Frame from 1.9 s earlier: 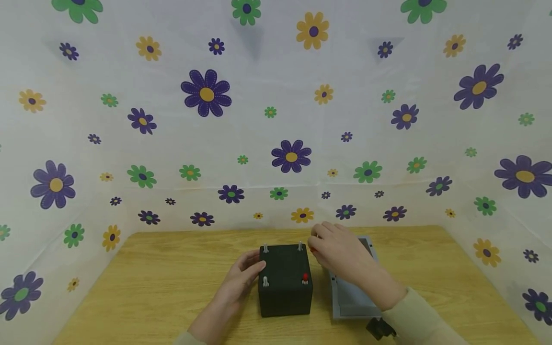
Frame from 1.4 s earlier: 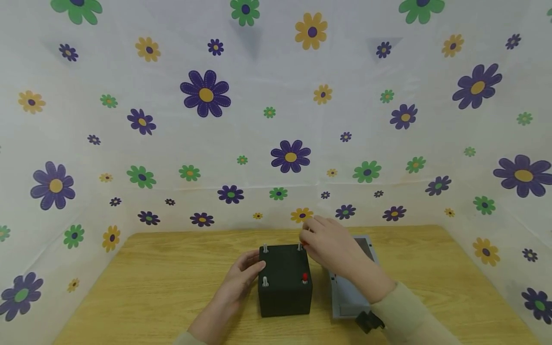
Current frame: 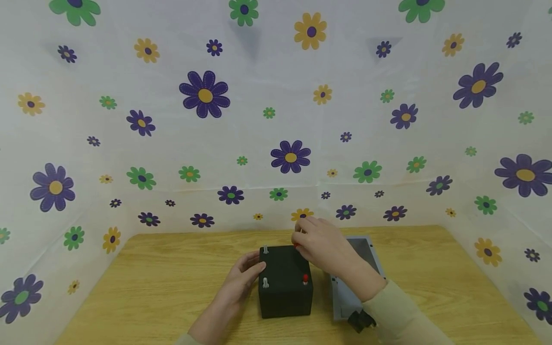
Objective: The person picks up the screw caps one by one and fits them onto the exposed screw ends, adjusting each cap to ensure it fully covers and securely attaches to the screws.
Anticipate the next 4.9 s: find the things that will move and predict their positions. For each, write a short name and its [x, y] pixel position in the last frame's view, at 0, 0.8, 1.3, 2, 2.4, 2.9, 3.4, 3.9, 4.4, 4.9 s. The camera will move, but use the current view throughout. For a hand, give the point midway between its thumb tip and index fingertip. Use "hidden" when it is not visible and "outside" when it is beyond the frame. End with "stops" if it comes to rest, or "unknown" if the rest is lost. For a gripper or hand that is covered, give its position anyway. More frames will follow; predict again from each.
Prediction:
right hand: [286, 241] [287, 240] [290, 239] [292, 240] [292, 240] [293, 241] [296, 242] [301, 245] [304, 246] [308, 247]

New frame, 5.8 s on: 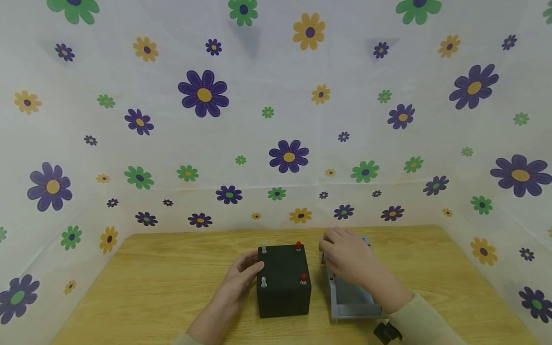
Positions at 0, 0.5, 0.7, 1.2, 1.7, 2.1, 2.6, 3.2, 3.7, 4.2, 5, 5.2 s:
right hand: [313, 249] [317, 252] [318, 253] [322, 253] [324, 255] [326, 258] [327, 260] [328, 263] stops

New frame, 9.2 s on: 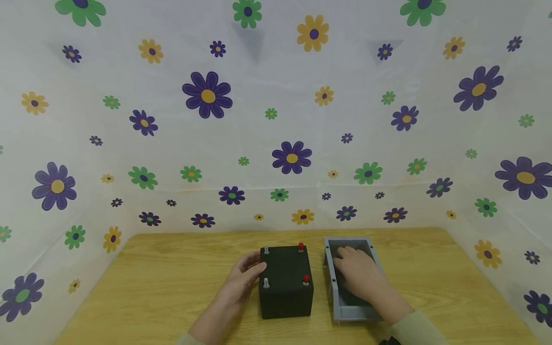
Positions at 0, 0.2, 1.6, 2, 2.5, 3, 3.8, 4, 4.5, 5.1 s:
red screw cap: hidden hidden hidden hidden [334, 262] [331, 261] [320, 262] [318, 262] [311, 265] [302, 270]
right hand: [327, 265] [327, 265] [325, 259] [325, 258] [323, 256] [320, 256] [311, 255] [309, 256] [302, 258] [294, 262]

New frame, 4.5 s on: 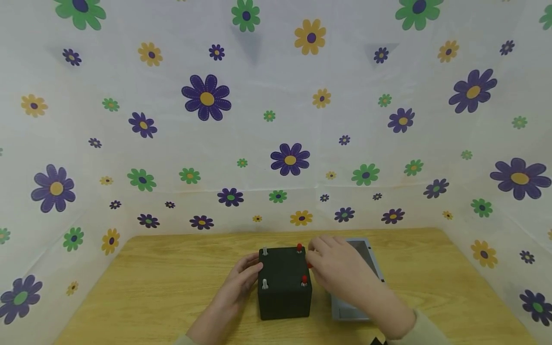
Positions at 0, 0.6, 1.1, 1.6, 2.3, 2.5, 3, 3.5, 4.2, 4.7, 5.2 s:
red screw cap: [310, 265] [301, 271] [293, 274] [286, 275] [280, 277] [278, 278] [275, 280] [271, 281] [270, 279] [268, 278] [265, 279]
right hand: [300, 259] [293, 263] [287, 266] [278, 266] [271, 269] [270, 272] [266, 273] [262, 274] [261, 271] [258, 269] [255, 269]

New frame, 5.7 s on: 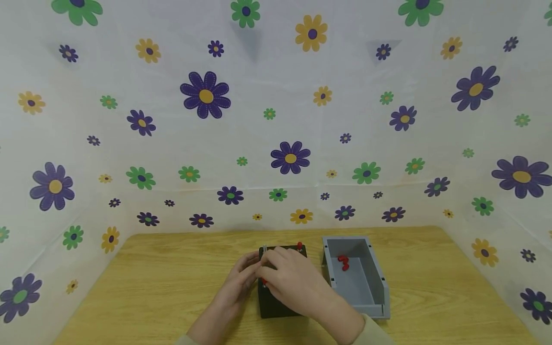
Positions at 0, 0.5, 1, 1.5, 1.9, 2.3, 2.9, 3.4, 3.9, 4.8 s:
right hand: [254, 271] [259, 271] [260, 273] [262, 273] [266, 272] [270, 272] [278, 267] [286, 259] [296, 254] [305, 255]

